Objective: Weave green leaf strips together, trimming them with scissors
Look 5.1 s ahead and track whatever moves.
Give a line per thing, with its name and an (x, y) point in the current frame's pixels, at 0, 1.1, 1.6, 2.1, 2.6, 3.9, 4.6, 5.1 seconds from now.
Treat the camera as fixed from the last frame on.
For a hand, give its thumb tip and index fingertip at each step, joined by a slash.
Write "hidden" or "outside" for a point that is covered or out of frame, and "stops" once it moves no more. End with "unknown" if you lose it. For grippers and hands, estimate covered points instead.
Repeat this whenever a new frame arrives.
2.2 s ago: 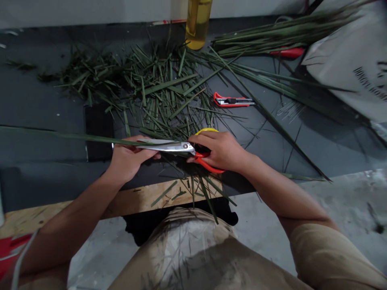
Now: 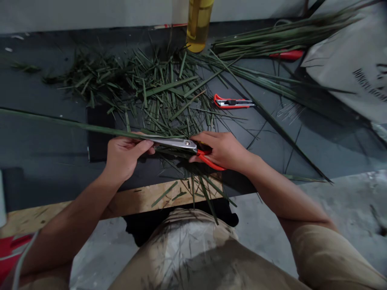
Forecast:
scissors with red and yellow handles: (189, 145) (188, 144) (188, 145) (185, 145) (182, 146) (182, 140) (181, 143) (181, 144)
long green leaf strip: (109, 131) (111, 131) (114, 123) (115, 122) (113, 122) (110, 120) (113, 124) (117, 127)
left hand: (153, 141)/(150, 142) (159, 145)/(156, 144) (158, 144)/(155, 143) (161, 143)/(153, 139) (158, 142)/(152, 141) (140, 128)/(135, 132) (151, 137)/(147, 141) (156, 142)/(152, 143)
right hand: (188, 162)/(189, 142) (191, 158)/(189, 140) (198, 156)/(188, 140) (200, 156)/(186, 139) (191, 160)/(182, 142) (193, 152)/(185, 138) (189, 157)/(183, 140) (188, 158)/(182, 140)

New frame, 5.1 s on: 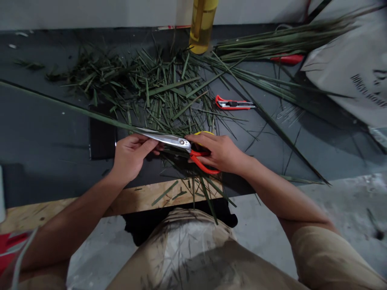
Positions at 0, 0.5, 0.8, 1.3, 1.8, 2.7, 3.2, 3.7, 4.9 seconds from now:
scissors with red and yellow handles: (183, 143) (185, 141) (183, 143) (183, 144) (184, 142) (180, 145) (181, 147) (178, 152) (174, 153)
long green leaf strip: (121, 125) (120, 120) (127, 124) (134, 128) (139, 130) (142, 133) (147, 134) (145, 136) (136, 136)
left hand: (158, 140)/(154, 142) (141, 125)/(133, 129) (148, 131)/(141, 137) (156, 138)/(150, 141) (139, 124)/(133, 133) (147, 132)/(141, 138) (143, 131)/(136, 134) (147, 134)/(138, 137) (132, 131)/(125, 134)
right hand: (189, 158)/(184, 140) (191, 157)/(187, 138) (189, 159)/(185, 140) (189, 160)/(184, 141) (190, 159)/(186, 140) (186, 161)/(182, 143) (186, 169)/(184, 149) (181, 170)/(179, 151) (177, 175)/(177, 154)

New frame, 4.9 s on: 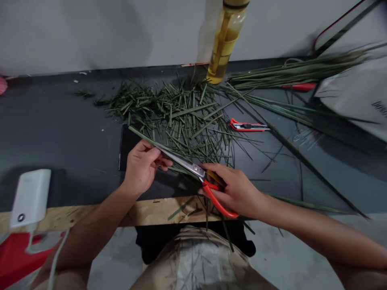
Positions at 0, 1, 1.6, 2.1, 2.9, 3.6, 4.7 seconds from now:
long green leaf strip: (166, 153) (175, 157) (174, 155) (178, 156) (179, 157) stops
left hand: (164, 149)/(157, 151) (172, 156)/(166, 157) (174, 155)/(168, 156) (180, 159)/(175, 159) (171, 155)/(167, 154) (172, 153)/(166, 154) (176, 157)/(171, 156)

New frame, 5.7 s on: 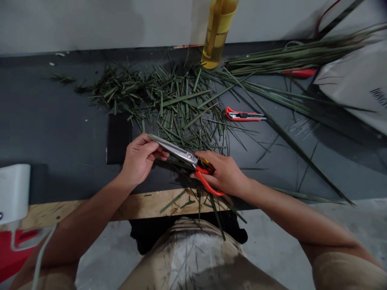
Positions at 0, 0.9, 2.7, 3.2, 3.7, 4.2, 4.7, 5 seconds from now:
scissors with red and yellow handles: (190, 158) (202, 149) (201, 148) (199, 153) (199, 150) (199, 152) stops
long green leaf strip: (171, 151) (195, 174) (159, 148) (139, 143) (141, 134) (141, 134) stops
left hand: (159, 144)/(154, 145) (157, 139)/(152, 144) (178, 156)/(178, 155) (171, 149)/(166, 152) (162, 141)/(155, 142) (162, 141)/(155, 142) (164, 141)/(155, 143) (166, 145)/(159, 149)
right hand: (190, 177)/(191, 157) (196, 166)/(196, 152) (199, 171)/(197, 150) (199, 168)/(200, 147) (201, 164)/(202, 144) (200, 165)/(202, 147) (198, 164)/(200, 147) (196, 168)/(198, 149)

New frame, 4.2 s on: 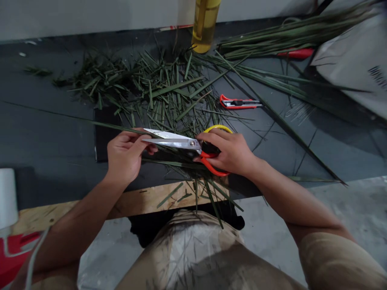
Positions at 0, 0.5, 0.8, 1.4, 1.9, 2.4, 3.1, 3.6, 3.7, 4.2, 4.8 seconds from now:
scissors with red and yellow handles: (192, 144) (192, 144) (191, 146) (192, 143) (190, 145) (189, 147) (188, 148) (198, 133) (200, 133) (204, 129) (191, 145)
long green leaf strip: (127, 129) (126, 129) (125, 132) (126, 127) (127, 131) (129, 133) (131, 135) (138, 130) (138, 130) (139, 137) (130, 142)
left hand: (150, 135)/(144, 136) (152, 134)/(144, 138) (156, 139)/(149, 143) (146, 131)/(138, 133) (150, 137)/(142, 139) (156, 140)/(148, 144) (160, 143)/(153, 146) (144, 129)/(138, 131) (143, 129)/(137, 131) (156, 139)/(151, 139) (165, 145)/(164, 147)
right hand: (193, 158)/(195, 139) (192, 157)/(193, 139) (190, 161)/(192, 141) (191, 158)/(194, 140) (190, 161)/(192, 142) (189, 163)/(191, 144) (187, 164)/(190, 144) (196, 155)/(195, 136) (197, 156)/(196, 137) (196, 153)/(197, 135) (194, 159)/(188, 143)

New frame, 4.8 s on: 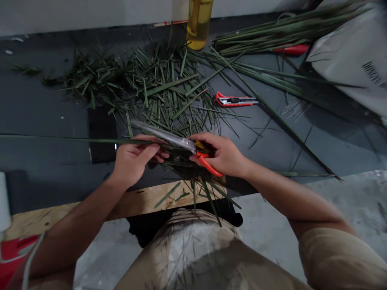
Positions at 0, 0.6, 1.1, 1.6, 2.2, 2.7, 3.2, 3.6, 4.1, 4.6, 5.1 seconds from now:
scissors with red and yellow handles: (187, 144) (211, 110) (208, 101) (199, 118) stops
long green leaf strip: (124, 142) (128, 124) (148, 109) (172, 124) (183, 162) (181, 162) (178, 170) (175, 187) (174, 179) stops
left hand: (161, 144)/(160, 147) (151, 138)/(146, 130) (155, 136)/(155, 140) (169, 156)/(169, 160) (181, 179)/(177, 168) (179, 171)/(175, 167) (179, 178)/(172, 178) (171, 192)/(164, 195) (181, 167)/(176, 166) (180, 166)/(175, 168) (178, 166)/(174, 171)
right hand: (190, 158)/(185, 142) (199, 136)/(201, 119) (209, 127)/(213, 101) (207, 123)/(205, 121) (179, 156)/(186, 161) (188, 150)/(189, 154) (185, 170)/(184, 168) (186, 153)/(186, 164) (176, 176)/(188, 182) (181, 166)/(185, 165) (182, 168)/(186, 167)

